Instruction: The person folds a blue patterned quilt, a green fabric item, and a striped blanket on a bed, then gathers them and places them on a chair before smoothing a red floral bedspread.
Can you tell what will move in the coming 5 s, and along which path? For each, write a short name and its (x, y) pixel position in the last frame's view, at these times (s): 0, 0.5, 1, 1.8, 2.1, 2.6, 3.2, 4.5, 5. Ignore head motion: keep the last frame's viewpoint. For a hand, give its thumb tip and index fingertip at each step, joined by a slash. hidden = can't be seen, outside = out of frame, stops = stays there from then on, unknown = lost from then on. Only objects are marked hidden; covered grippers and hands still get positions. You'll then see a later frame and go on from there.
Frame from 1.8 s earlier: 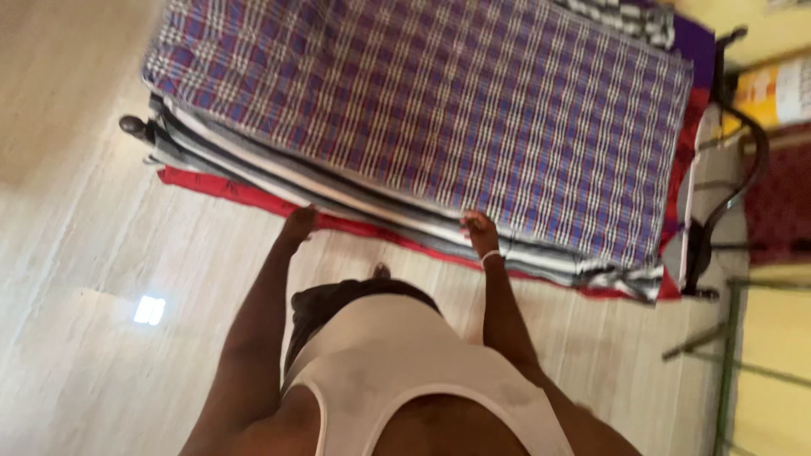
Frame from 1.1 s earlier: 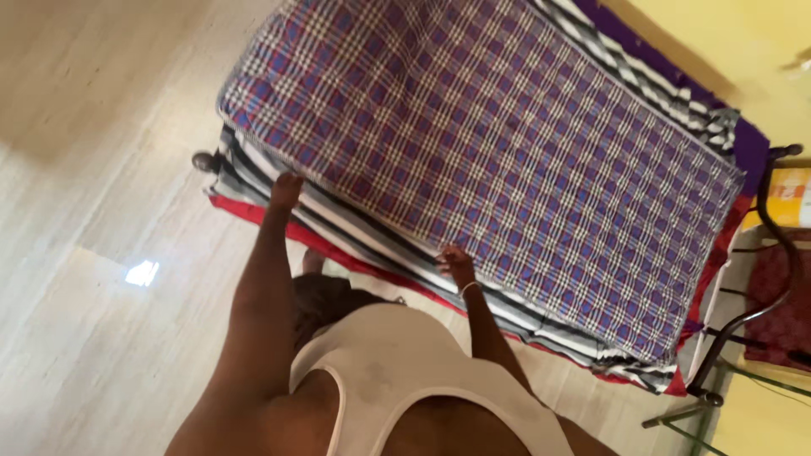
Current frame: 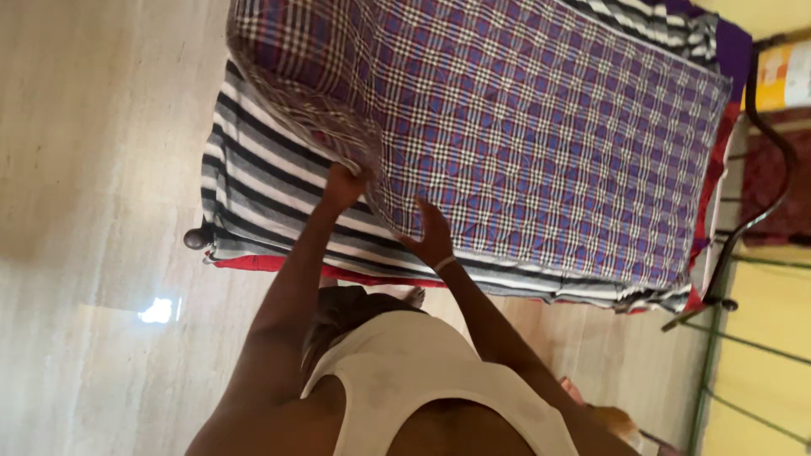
purple plaid quilt with grey backing: (488, 127) (511, 131) (491, 122) (516, 147) (517, 148) (520, 158) (528, 149) stops
left hand: (371, 166)/(362, 172) (315, 167)/(343, 158) (277, 130)/(282, 112) (462, 193)/(451, 186) (403, 166)/(388, 157) (396, 207)/(382, 198) (373, 195)/(381, 190) (357, 231)/(362, 233) (345, 209)/(317, 188)
right hand: (398, 235)/(419, 200) (399, 202)/(395, 188) (394, 214)/(387, 198) (480, 268)/(475, 260) (485, 252)/(486, 244) (487, 193)/(505, 192) (467, 168)/(466, 169) (437, 193)/(433, 196) (431, 175)/(438, 173)

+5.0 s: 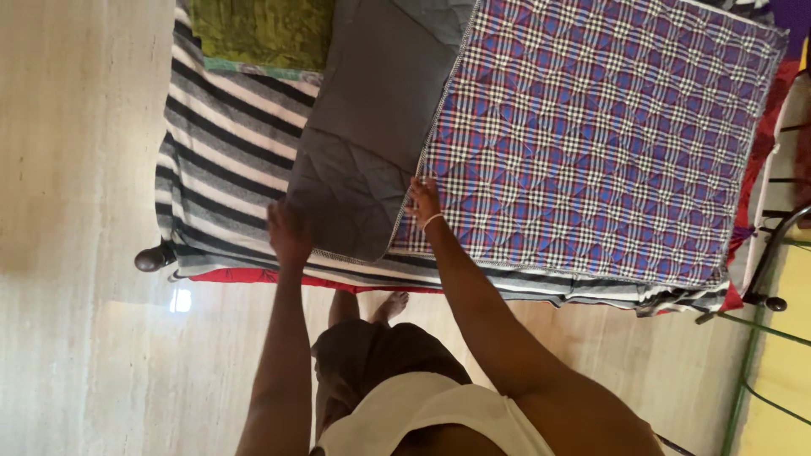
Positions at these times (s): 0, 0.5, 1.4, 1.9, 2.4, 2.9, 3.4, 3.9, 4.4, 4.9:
purple plaid quilt with grey backing: (532, 133) (520, 123) (530, 129) (529, 133) (529, 135) (569, 133) (600, 147) (601, 157) (647, 162) (686, 182)
left hand: (314, 219)/(280, 197) (319, 207)/(290, 167) (331, 201)/(304, 177) (319, 185)/(301, 192) (333, 203)/(320, 198) (395, 219)/(395, 204) (475, 207)/(473, 207) (463, 203)/(444, 194) (519, 210)/(512, 198) (587, 260)/(583, 240)
right hand: (411, 175)/(423, 170) (397, 118)/(416, 101) (410, 179)/(446, 160) (388, 232)/(396, 235) (369, 209)/(382, 193) (400, 173)/(396, 136) (522, 212)/(526, 197) (470, 263)/(476, 233) (508, 236)/(540, 209) (640, 268)/(674, 260)

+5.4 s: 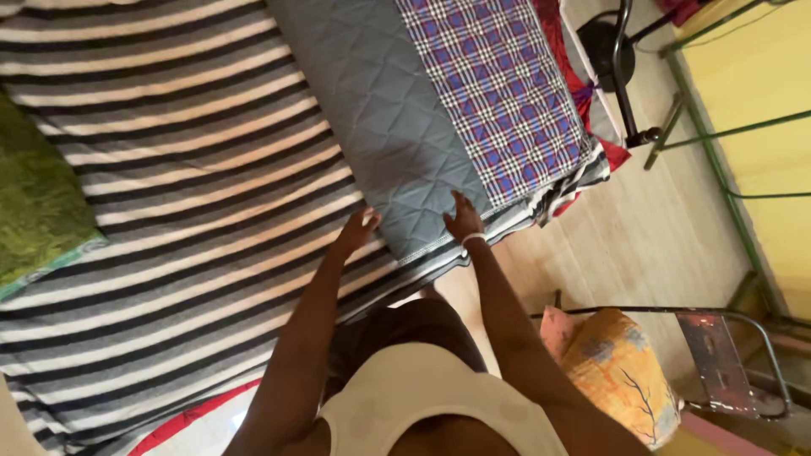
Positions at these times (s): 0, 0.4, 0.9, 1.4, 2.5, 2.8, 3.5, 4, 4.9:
purple plaid quilt with grey backing: (424, 101) (426, 112) (432, 112) (484, 91) (488, 99) (493, 95) (556, 210) (589, 324) (641, 378)
left hand: (382, 214)/(369, 199) (392, 198)/(368, 205) (403, 186)/(386, 174) (525, 140)/(515, 120) (501, 167)/(490, 170) (508, 158)/(501, 151) (601, 251)/(603, 231) (637, 429)/(636, 411) outside
right hand: (441, 206)/(451, 179) (449, 220)/(455, 188) (450, 213)/(451, 179) (503, 201)/(492, 194) (524, 190)/(544, 174) (484, 246)/(479, 242) (566, 251)/(548, 240) (584, 411)/(565, 385) outside

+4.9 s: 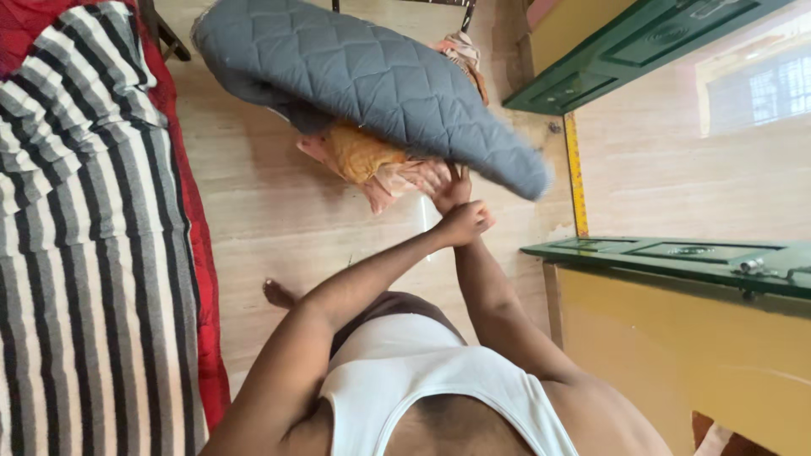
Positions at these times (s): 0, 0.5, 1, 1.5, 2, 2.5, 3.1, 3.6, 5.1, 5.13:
purple plaid quilt with grey backing: (374, 89) (347, 90) (359, 85) (403, 49) (398, 59) (213, 258) stops
left hand: (492, 217)/(483, 211) (356, 183)/(340, 171) (317, 100)/(310, 112) (308, 36)/(285, 32) (370, 129)/(361, 134) (338, 254)/(330, 245) (256, 418)/(242, 410) outside outside outside
right hand: (470, 157)/(440, 155) (460, 157)/(432, 167) (456, 159)/(460, 157) (515, 79)/(535, 71) (522, 116)/(513, 117) (408, 178)/(401, 174) (253, 348)/(241, 346) outside outside outside

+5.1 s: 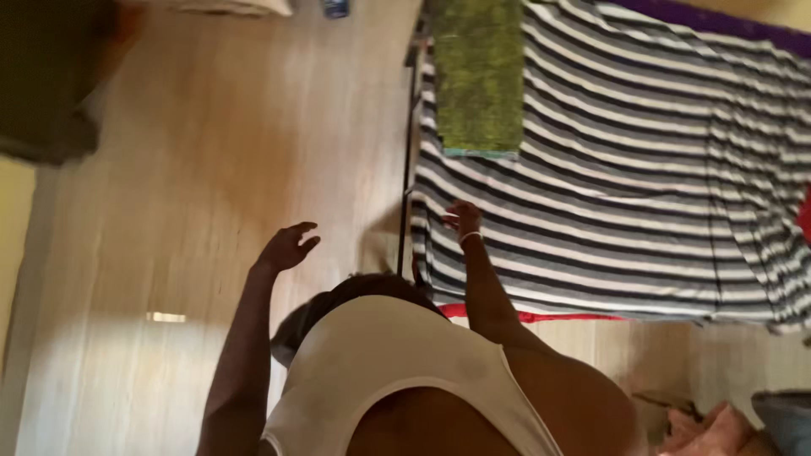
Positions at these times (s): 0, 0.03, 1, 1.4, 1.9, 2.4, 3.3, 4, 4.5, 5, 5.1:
green patterned fabric pillows: (479, 73) (479, 73) (479, 73) (479, 73) (466, 84) (470, 79) (462, 183) (350, 370) outside outside outside
left hand: (320, 235)/(316, 222) (319, 228)/(315, 215) (387, 45)/(392, 40) (441, 20)/(440, 14) outside (471, 14)/(461, 9) (426, 97)/(431, 118) (341, 236)/(348, 255) outside/(460, 452) outside outside
right hand: (453, 194)/(450, 192) (453, 190)/(450, 188) (475, 144)/(478, 142) (488, 119)/(494, 117) (474, 146)/(479, 149) (463, 112)/(467, 116) (451, 156)/(465, 168) (322, 310)/(330, 324) outside outside outside

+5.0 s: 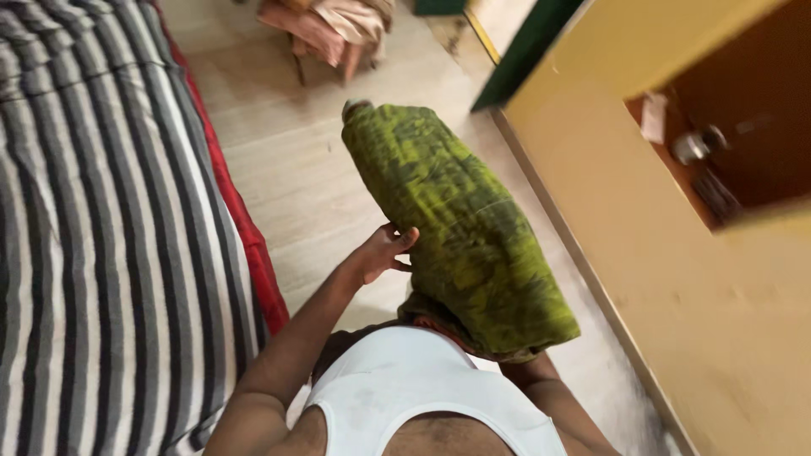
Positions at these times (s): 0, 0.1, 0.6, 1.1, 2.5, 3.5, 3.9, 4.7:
green patterned fabric pillows: (459, 234) (446, 207) (410, 125) outside outside outside outside hidden
left hand: (414, 232)/(415, 224) (409, 197)/(426, 201) (377, 118)/(381, 106) outside outside (314, 43)/(291, 41) (327, 106)/(312, 114) (297, 226)/(292, 241)
right hand: (482, 267)/(479, 257) (480, 242)/(476, 234) (440, 125)/(433, 123) outside outside outside (319, 9)/(306, 10) (268, 116)/(258, 120)

